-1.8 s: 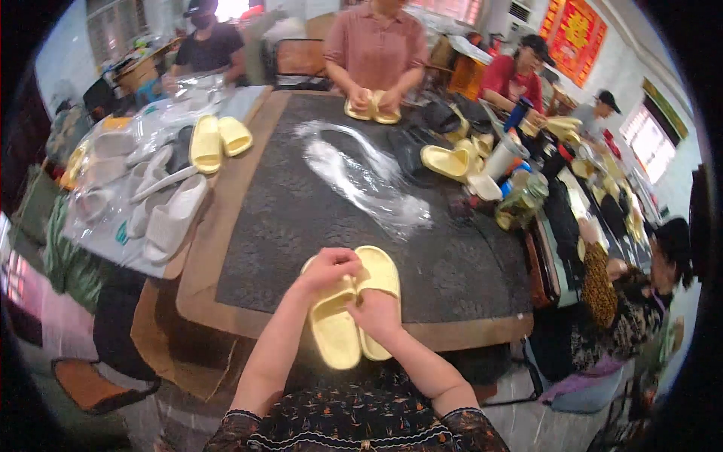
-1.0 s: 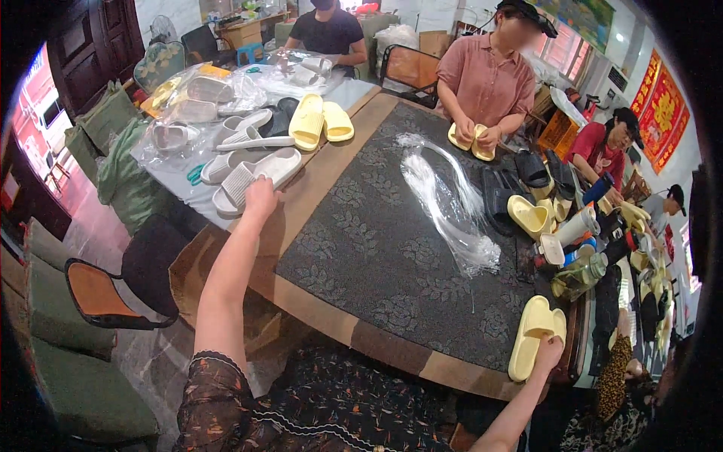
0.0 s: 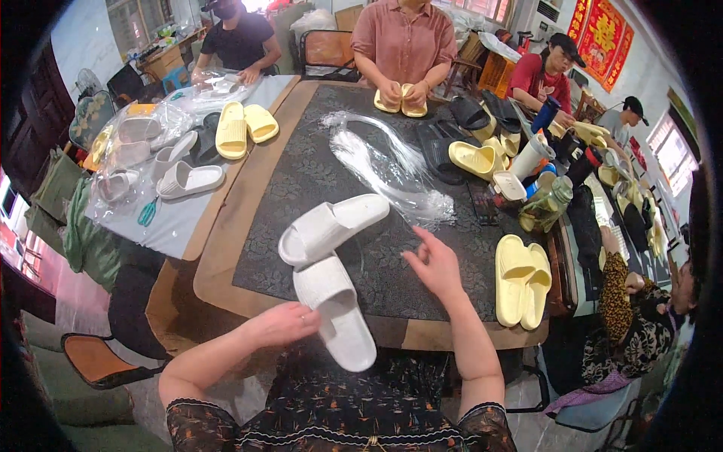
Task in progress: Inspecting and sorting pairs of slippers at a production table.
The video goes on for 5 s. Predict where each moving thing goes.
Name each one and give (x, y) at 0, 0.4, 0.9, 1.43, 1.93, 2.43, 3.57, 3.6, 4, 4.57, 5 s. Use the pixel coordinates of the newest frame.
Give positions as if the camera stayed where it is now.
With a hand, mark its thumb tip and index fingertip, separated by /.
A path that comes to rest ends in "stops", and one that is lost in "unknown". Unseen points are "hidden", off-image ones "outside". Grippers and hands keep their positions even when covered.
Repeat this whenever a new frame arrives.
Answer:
light grey left slipper: (334, 311) (313, 312) (308, 285) (352, 278) (348, 284) stops
light grey right slipper: (333, 227) (318, 226) (352, 261) (413, 276) (405, 282) (401, 290) stops
left hand: (303, 333)/(315, 327) (292, 336)/(296, 324) (298, 316)/(295, 308) (337, 295)/(334, 292) (366, 255)/(364, 248) (380, 231)/(377, 229) (381, 228)/(380, 225) (381, 228)/(380, 226) stops
right hand: (409, 256)/(418, 230) (364, 233)/(363, 214) (376, 303)/(383, 277) (384, 334)/(394, 311) (373, 326)/(373, 311) (394, 304)/(391, 296) (390, 233)/(390, 233) stops

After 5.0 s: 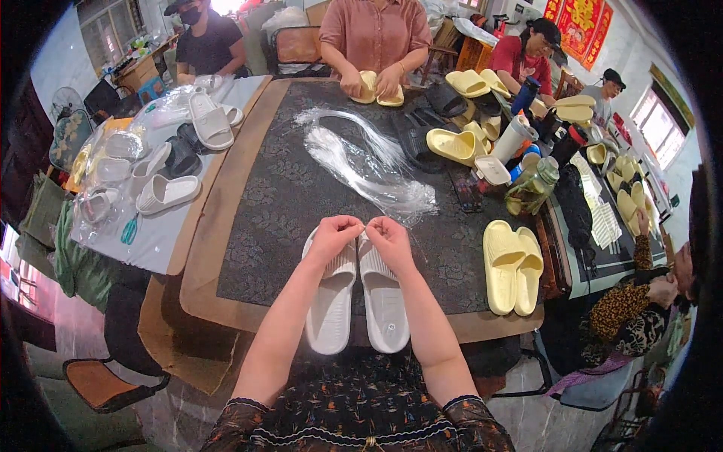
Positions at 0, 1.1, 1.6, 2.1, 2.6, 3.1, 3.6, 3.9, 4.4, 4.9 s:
thin clear plastic tie: (365, 227) (363, 226) (363, 225) (367, 220) (365, 222) (364, 225) (366, 224) (364, 222) (355, 215) (354, 224)
left hand: (360, 227)/(362, 227) (358, 228)/(359, 229) (359, 226)/(361, 225) (358, 222)/(360, 221) (360, 225)/(361, 223) (358, 223)/(359, 223) (360, 224)/(359, 224) (356, 221)/(356, 221) (341, 211)/(345, 211) (347, 219)/(349, 221)
right hand: (368, 230)/(368, 229) (368, 228)/(367, 228) (367, 227)/(367, 228) (374, 222)/(373, 222) (371, 224)/(372, 222) (370, 226)/(370, 224) (372, 226)/(371, 225) (369, 226)/(369, 223) (383, 256)/(388, 251) (354, 285)/(372, 270)

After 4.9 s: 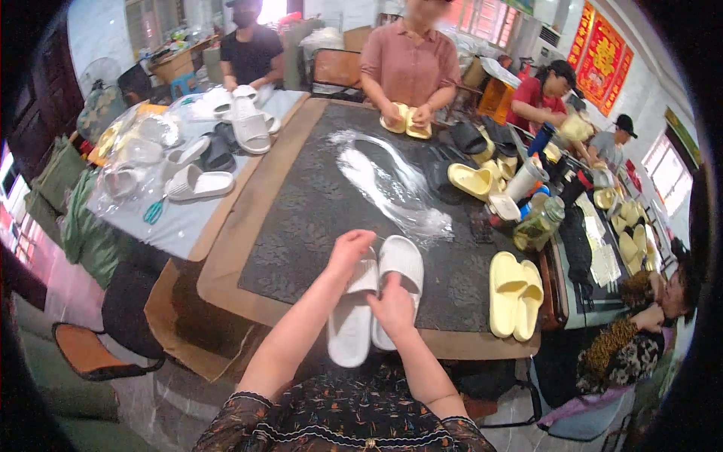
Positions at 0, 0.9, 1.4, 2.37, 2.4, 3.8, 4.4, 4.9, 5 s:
light grey left slipper: (352, 305) (504, 289) (499, 277) (489, 264) (489, 264) (489, 264) (489, 264) hidden hidden
light grey right slipper: (398, 289) (547, 265) (539, 282) (530, 251) (530, 251) (530, 251) hidden hidden hidden
white left slipper: (199, 183) (199, 183) (199, 183) (203, 190) (202, 190) (351, 274) (338, 301) (336, 280) (344, 283)
white right slipper: (186, 156) (186, 156) (186, 156) (186, 156) (186, 156) (395, 272) (397, 268) (404, 292) (402, 297)
left hand: (372, 234)/(374, 236) (352, 276)/(350, 269) (356, 274)/(354, 264) (193, 190)/(170, 183) (191, 194)/(170, 186) (332, 256)/(346, 229) (328, 288)/(344, 258) (327, 268)/(333, 243) (333, 271)/(339, 247)
right hand: (371, 294)/(389, 283) (532, 284)/(538, 276) (486, 271)/(498, 264) (389, 303)/(390, 300) (388, 303)/(389, 300) (404, 267)/(414, 257) (418, 268)/(423, 255) (422, 288)/(435, 271) (420, 298)/(432, 282)

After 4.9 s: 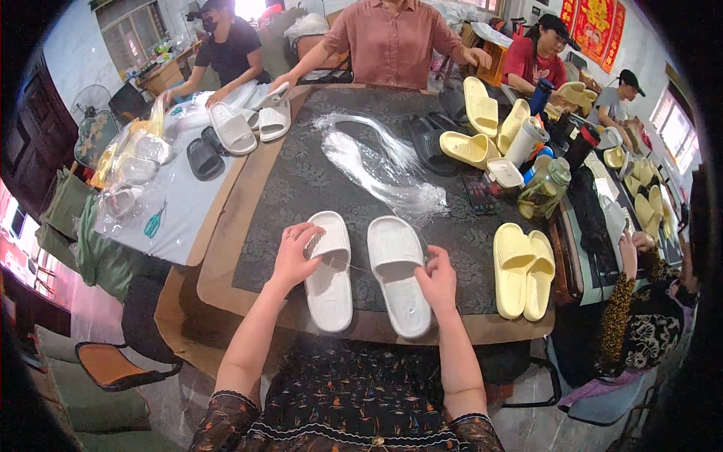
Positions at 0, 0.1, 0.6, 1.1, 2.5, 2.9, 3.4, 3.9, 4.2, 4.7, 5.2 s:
white left slipper: (328, 269) (336, 271) (340, 275) (346, 283) (348, 289) stops
white right slipper: (399, 275) (398, 281) (387, 290) stops
thin clear plastic tie: (360, 269) (362, 265) (372, 243) (383, 219) (376, 229) (378, 224) (376, 228) (379, 222) (379, 222) (379, 222) (374, 226)
left hand: (317, 257)/(319, 232) (323, 259)/(326, 234) (333, 263)/(333, 237) (346, 269)/(346, 237) (372, 228)/(373, 228) (371, 227)/(372, 227) (371, 229)/(372, 228) (370, 228)/(371, 229) (371, 227)/(370, 229) (371, 226)/(371, 228) (368, 222)/(369, 222)
right hand: (418, 269)/(431, 250) (416, 280)/(429, 261) (386, 236)/(390, 225) (390, 210)/(398, 217) (382, 229)/(385, 227) (387, 226)/(390, 225) (382, 230)/(385, 228) (391, 224)/(394, 222) (389, 225)/(391, 223) (385, 231)/(387, 227) (382, 231)/(385, 230)

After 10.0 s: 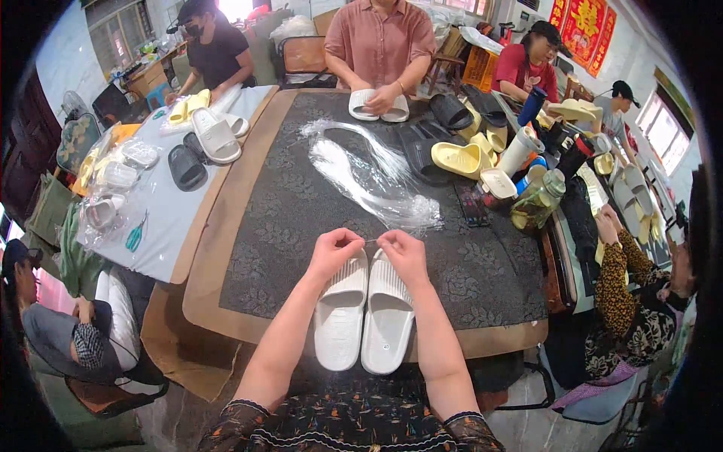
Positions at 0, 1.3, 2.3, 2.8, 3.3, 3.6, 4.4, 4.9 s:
white right slipper: (389, 312) (389, 312) (389, 312) (389, 312) (389, 312) (389, 312) (392, 291) (394, 293)
right hand: (382, 242)/(383, 239) (378, 245)/(380, 243) (384, 242)/(386, 240) (383, 242)/(386, 240) (386, 241)/(388, 240) (392, 235)/(396, 232) (358, 297)/(381, 298) (364, 305)/(383, 306)

